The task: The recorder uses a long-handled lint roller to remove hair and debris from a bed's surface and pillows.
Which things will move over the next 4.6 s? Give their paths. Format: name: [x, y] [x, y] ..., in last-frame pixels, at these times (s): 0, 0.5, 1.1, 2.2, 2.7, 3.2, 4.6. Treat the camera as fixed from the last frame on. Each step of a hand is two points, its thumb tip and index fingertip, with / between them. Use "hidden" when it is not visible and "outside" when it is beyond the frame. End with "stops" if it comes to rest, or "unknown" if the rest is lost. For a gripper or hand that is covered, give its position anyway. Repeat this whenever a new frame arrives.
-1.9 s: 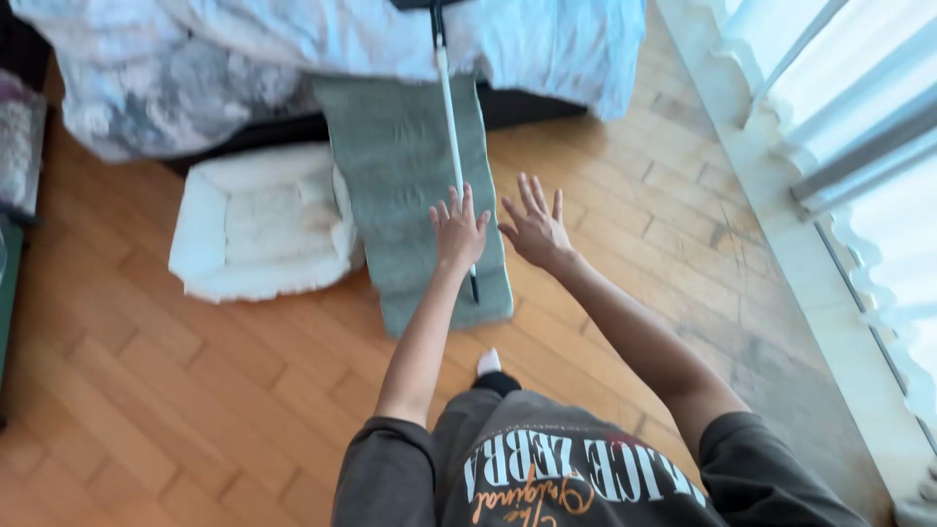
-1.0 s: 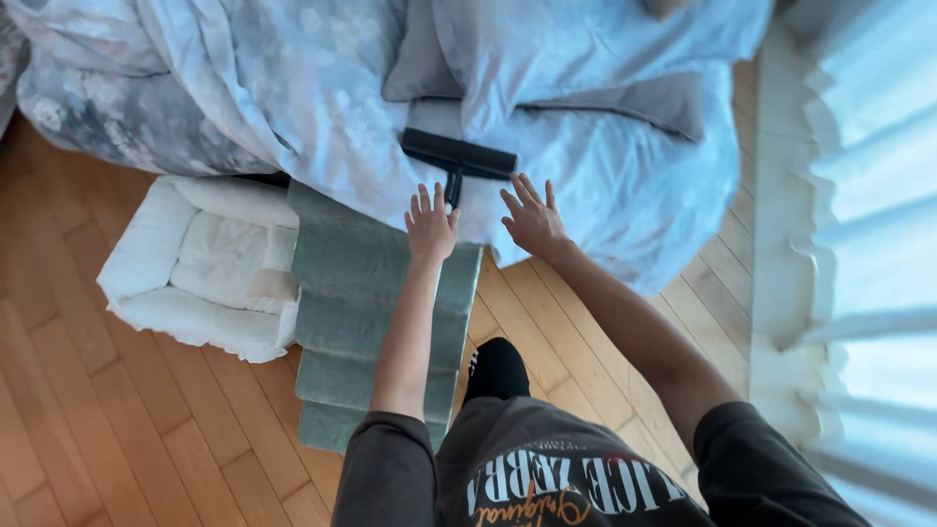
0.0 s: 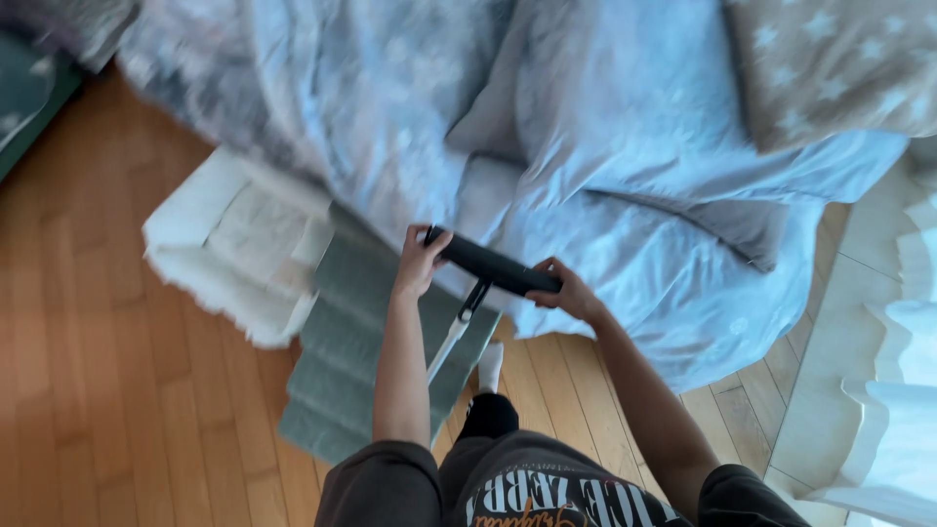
long-handled lint roller: [483, 283] [425, 347] [191, 507] outside outside outside outside
left hand: [446, 234]/[433, 227] [321, 380]/[302, 339] outside outside outside outside outside
right hand: [529, 295]/[536, 273] [473, 404]/[460, 359] outside outside outside outside outside

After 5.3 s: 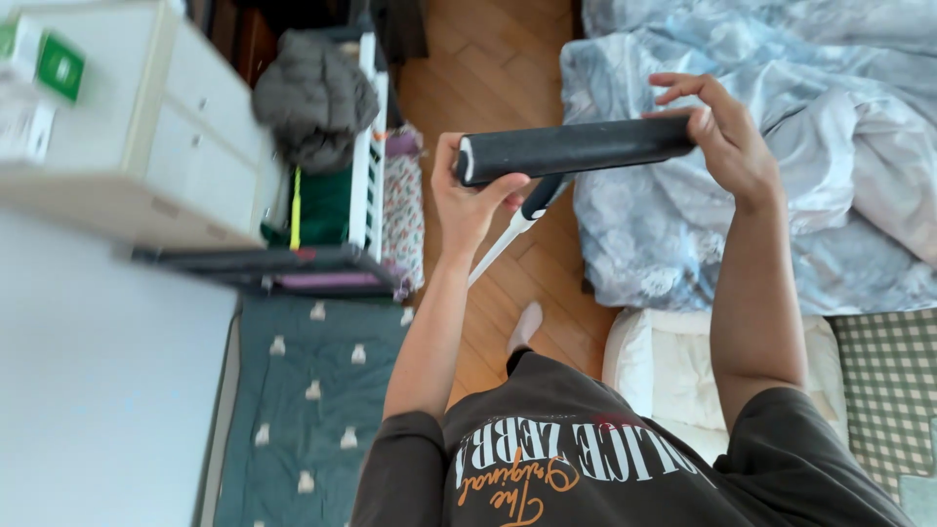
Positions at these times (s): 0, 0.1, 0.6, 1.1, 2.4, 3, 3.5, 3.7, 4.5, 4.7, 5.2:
long-handled lint roller: [568, 161] [578, 116] outside outside outside outside outside outside outside outside outside
left hand: [524, 173]/[485, 151] [528, 127]/[490, 110] outside outside outside outside outside outside outside outside outside
right hand: [678, 121]/[669, 105] [657, 115]/[662, 67] outside outside outside outside outside outside outside outside outside

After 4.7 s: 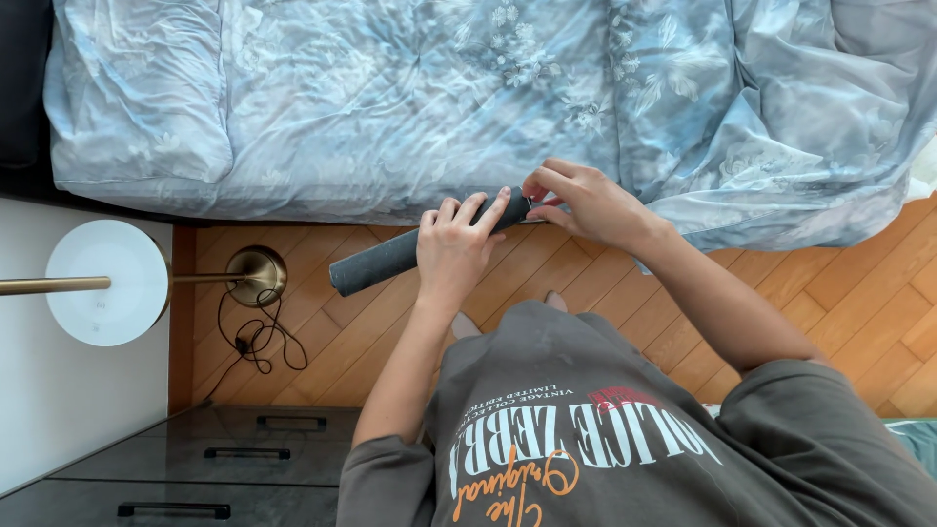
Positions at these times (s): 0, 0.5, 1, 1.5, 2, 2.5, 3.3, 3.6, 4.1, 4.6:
long-handled lint roller: [414, 249] [416, 238] [422, 243] [422, 245] [418, 248] [411, 256] [424, 259] [421, 261] [409, 266] [408, 270]
left hand: [498, 236]/[508, 189] [499, 224]/[507, 179] [498, 218]/[512, 181] [503, 227]/[511, 183] [502, 232]/[505, 185] [500, 244]/[497, 190] [514, 251]/[514, 199] [510, 248]/[509, 199] [488, 245]/[486, 202] [488, 242]/[478, 197]
right hand: [531, 216]/[531, 193] [534, 201]/[538, 177] [533, 209]/[534, 183] [538, 207]/[545, 184] [536, 190]/[526, 180] [527, 221]/[531, 197] [538, 233]/[546, 207] [535, 230]/[543, 207] [525, 221]/[516, 206] [518, 226]/[518, 207]

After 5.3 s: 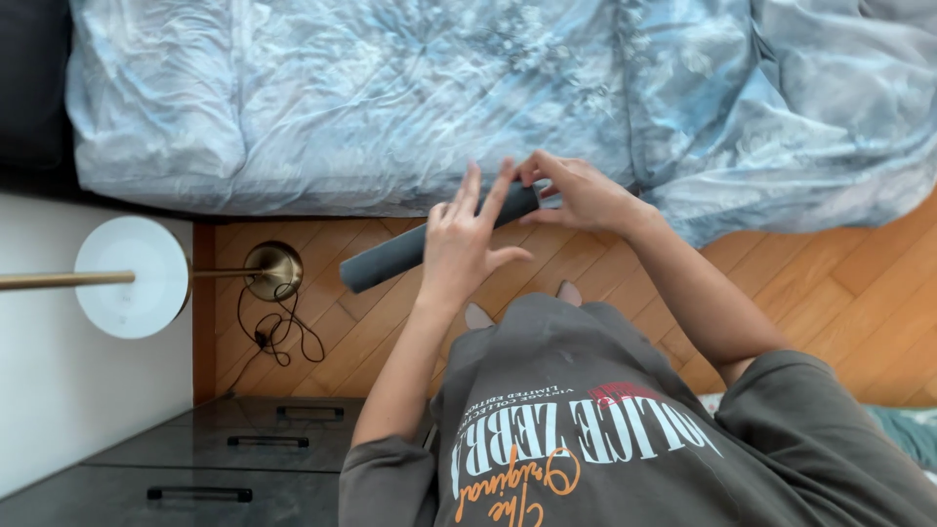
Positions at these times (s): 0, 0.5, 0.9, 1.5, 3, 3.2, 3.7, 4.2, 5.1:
long-handled lint roller: [423, 243] [456, 217] [452, 211] [466, 209] [476, 272] [475, 264] [448, 261] [445, 255] [442, 251]
left hand: [531, 255]/[504, 163] [372, 278]/[324, 215] [405, 268]/[375, 229] [419, 270]/[386, 232] [428, 294]/[398, 238] [417, 282]/[388, 231] [387, 278]/[371, 242] [382, 272]/[385, 251] [374, 274]/[379, 251]
right hand: [525, 223]/[523, 181] [529, 194]/[512, 160] [530, 159]/[513, 117] [390, 268]/[386, 255] [399, 273]/[405, 253] [402, 259]/[389, 242] [423, 271]/[406, 238] [417, 263]/[399, 233] [409, 266]/[391, 236]

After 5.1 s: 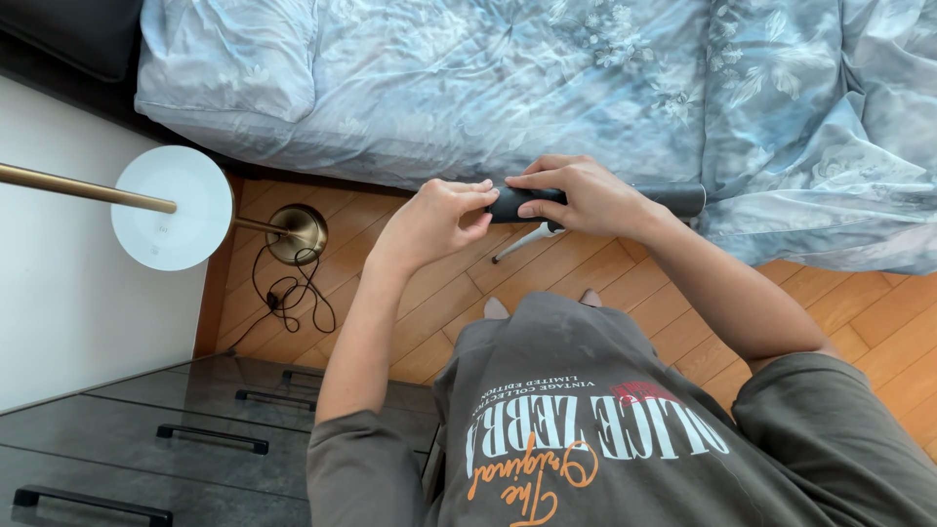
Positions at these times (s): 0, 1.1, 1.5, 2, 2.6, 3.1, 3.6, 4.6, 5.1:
long-handled lint roller: [562, 203] [565, 194] [635, 194] [570, 232] [613, 210] [581, 232] [574, 242] [425, 195] [424, 181]
left hand: [487, 217]/[496, 194] [515, 223]/[504, 177] [522, 226]/[510, 197] [519, 231]/[510, 203] [516, 232]/[506, 183] [511, 253]/[497, 188] [526, 276]/[523, 196] [463, 193]/[458, 199] [457, 180]/[452, 203]
right hand: [524, 215]/[506, 183] [521, 200]/[508, 172] [511, 210]/[504, 204] [506, 214]/[503, 212] [504, 183]/[506, 183] [512, 138]/[500, 139] [497, 180]/[508, 178] unknown

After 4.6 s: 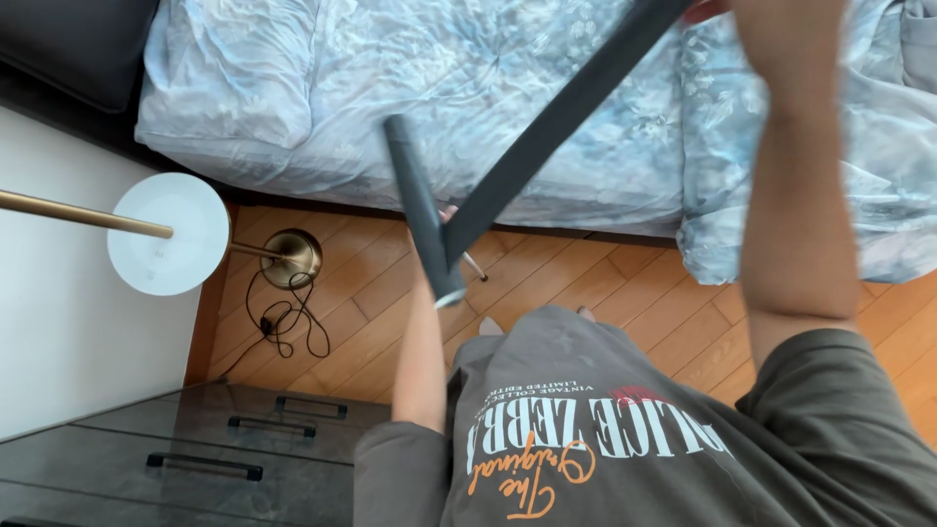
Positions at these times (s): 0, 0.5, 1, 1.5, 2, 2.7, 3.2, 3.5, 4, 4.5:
long-handled lint roller: [422, 214] [420, 200] [424, 202] [388, 220] [453, 193] [460, 157] [484, 76] outside outside outside
black adhesive lint sheet: hidden hidden [552, 266] [647, 140] [491, 179] [489, 144] [451, 53] [446, 114] [363, 49] [365, 30]
left hand: [458, 211]/[454, 218] [452, 199]/[447, 221] [454, 200]/[448, 223] [432, 210]/[422, 221] [481, 199]/[463, 182] [485, 155]/[483, 146] [485, 50]/[461, 51] [441, 74]/[440, 81] [358, 18]/[356, 36] [363, 5]/[360, 3]

